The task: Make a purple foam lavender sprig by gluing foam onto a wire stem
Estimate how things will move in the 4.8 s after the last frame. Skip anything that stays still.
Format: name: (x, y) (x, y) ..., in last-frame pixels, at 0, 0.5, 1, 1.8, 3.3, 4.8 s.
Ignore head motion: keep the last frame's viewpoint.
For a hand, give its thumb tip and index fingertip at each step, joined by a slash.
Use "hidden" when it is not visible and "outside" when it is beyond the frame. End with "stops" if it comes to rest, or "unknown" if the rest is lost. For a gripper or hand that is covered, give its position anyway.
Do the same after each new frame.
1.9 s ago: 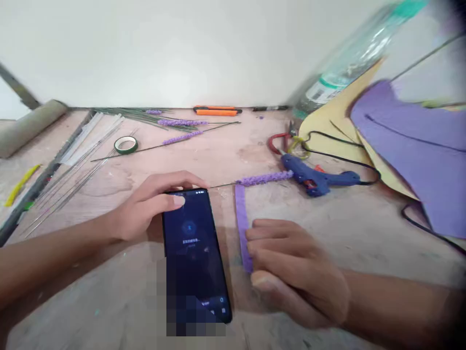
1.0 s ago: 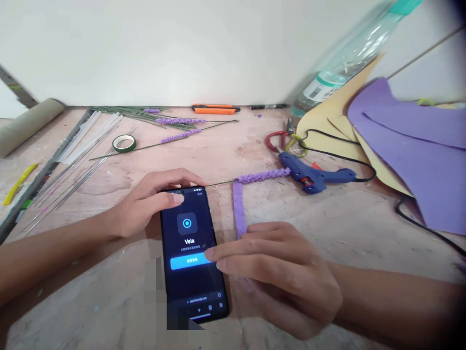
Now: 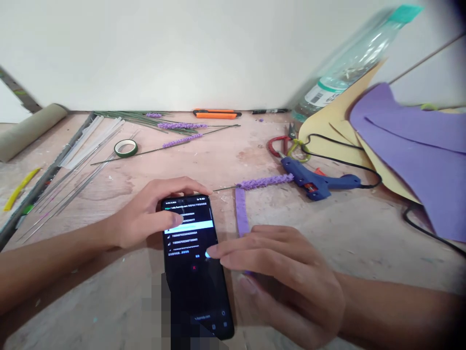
black smartphone: (195, 261) (195, 261) (194, 261) (192, 259) (187, 255) (197, 252)
left hand: (188, 221)/(210, 198) (186, 218)/(212, 198) (184, 203)/(209, 199) (191, 201)/(207, 197) (173, 189)/(197, 193) (189, 218)/(203, 179)
right hand: (243, 271)/(221, 267) (247, 273)/(227, 278) (246, 275)/(225, 276) (250, 248)/(227, 250) (248, 307)/(223, 305) (249, 289)/(233, 300)

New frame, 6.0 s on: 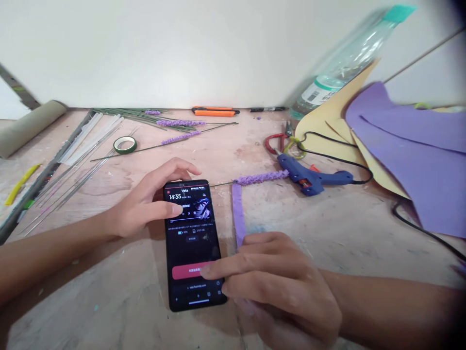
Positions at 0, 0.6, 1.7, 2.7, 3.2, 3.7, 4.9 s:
black smartphone: (194, 242) (184, 244) (196, 272) (194, 264) (65, 151) hidden (34, 169)
lavender sprig with loose purple foam strip: (237, 182) (237, 182) (237, 182) (237, 182) (237, 182) (237, 182) (197, 225)
left hand: (187, 210)/(200, 177) (177, 197)/(193, 186) (185, 177)/(188, 184) (179, 187)/(191, 184) (35, 75)/(70, 97) unknown
right hand: (246, 293)/(225, 301) (232, 243)/(222, 236) (227, 259)/(205, 213) (232, 238)/(219, 219) (231, 244)/(219, 229) (228, 247)/(221, 238) (223, 237)/(218, 240)

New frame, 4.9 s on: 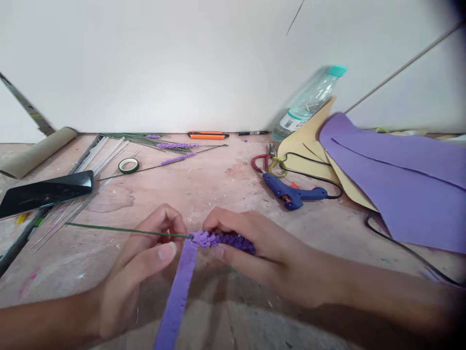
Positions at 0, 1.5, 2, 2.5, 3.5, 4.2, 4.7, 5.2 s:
lavender sprig with loose purple foam strip: (193, 238) (191, 230) (188, 218) (187, 217) (178, 211) (180, 212) (182, 213) (184, 217)
blue hot glue gun: (290, 193) (290, 193) (292, 195) (285, 198) (264, 207) (263, 192) (282, 222) (277, 232)
left hand: (180, 234)/(174, 249) (186, 226)/(182, 248) (180, 215)/(181, 239) (179, 213)/(182, 238) (174, 210)/(176, 228) (175, 213)/(175, 233) (180, 211)/(179, 233) (181, 214)/(181, 232)
right hand: (213, 246)/(210, 250) (261, 185)/(256, 186) (300, 196)/(284, 192) unknown

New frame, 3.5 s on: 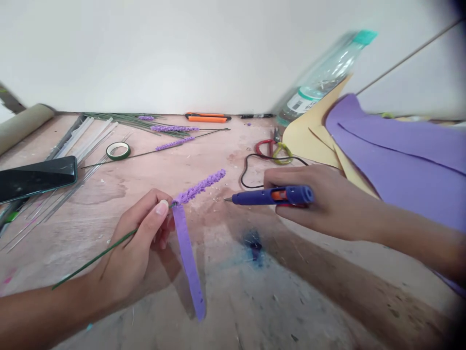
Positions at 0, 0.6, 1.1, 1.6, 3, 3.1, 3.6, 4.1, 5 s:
lavender sprig with loose purple foam strip: (177, 202) (180, 204) (182, 205) (184, 209) (190, 213) stops
blue hot glue gun: (277, 196) (274, 179) (291, 212) (291, 225) (269, 268) (266, 267) (265, 266) (265, 268) (266, 272)
left hand: (173, 202)/(174, 222) (173, 206)/(173, 228) (179, 203)/(179, 227) (180, 207)/(181, 227) (183, 208)/(189, 231) (184, 210)/(191, 233) (182, 212)/(186, 237) stops
right hand: (266, 204)/(286, 204) (294, 178)/(289, 177) (297, 198)/(282, 200) (295, 209)/(302, 217) (258, 240)/(245, 244) (256, 242)/(245, 244) (255, 242)/(245, 242) (251, 236)/(246, 245) (253, 240)/(246, 248)

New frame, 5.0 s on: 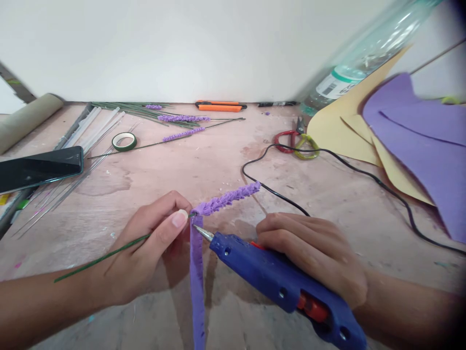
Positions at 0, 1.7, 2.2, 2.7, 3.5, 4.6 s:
lavender sprig with loose purple foam strip: (196, 213) (196, 216) (191, 208) (190, 212) (202, 210) (207, 226)
blue hot glue gun: (287, 287) (276, 282) (343, 188) (323, 174) (334, 179) (334, 179)
left hand: (189, 207)/(192, 233) (190, 206)/(191, 235) (177, 201)/(181, 232) (176, 201)/(180, 231) (207, 247)/(202, 232) (210, 249)/(225, 252)
right hand: (270, 245)/(260, 253) (261, 254)/(256, 254) (326, 196)/(327, 182) (310, 176)/(291, 173) (213, 228)/(196, 241) (205, 224)/(209, 246)

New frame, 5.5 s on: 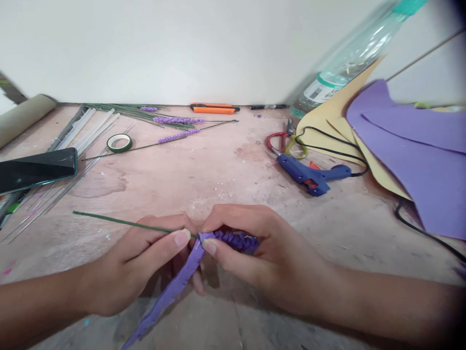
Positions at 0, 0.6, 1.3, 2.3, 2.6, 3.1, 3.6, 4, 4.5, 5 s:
lavender sprig with loose purple foam strip: (200, 237) (205, 236) (206, 236) (201, 236) (204, 242) (201, 236) (204, 251) (200, 246) (198, 238) (197, 242)
left hand: (192, 230)/(205, 270) (207, 248)/(205, 275) (204, 247)/(201, 260) (200, 231)/(201, 257) (202, 235)/(198, 266) (197, 232)/(199, 255) (207, 252)/(193, 269) (214, 260)/(190, 265) (200, 236)/(191, 262) (195, 238)/(181, 263)
right hand: (204, 241)/(210, 261) (210, 246)/(212, 264) (214, 231)/(202, 249) (212, 240)/(210, 251) (214, 243)/(210, 255) (208, 240)/(216, 257) (209, 254)/(212, 269) (213, 254)/(215, 263) (213, 244)/(213, 257) (212, 248)/(206, 252)

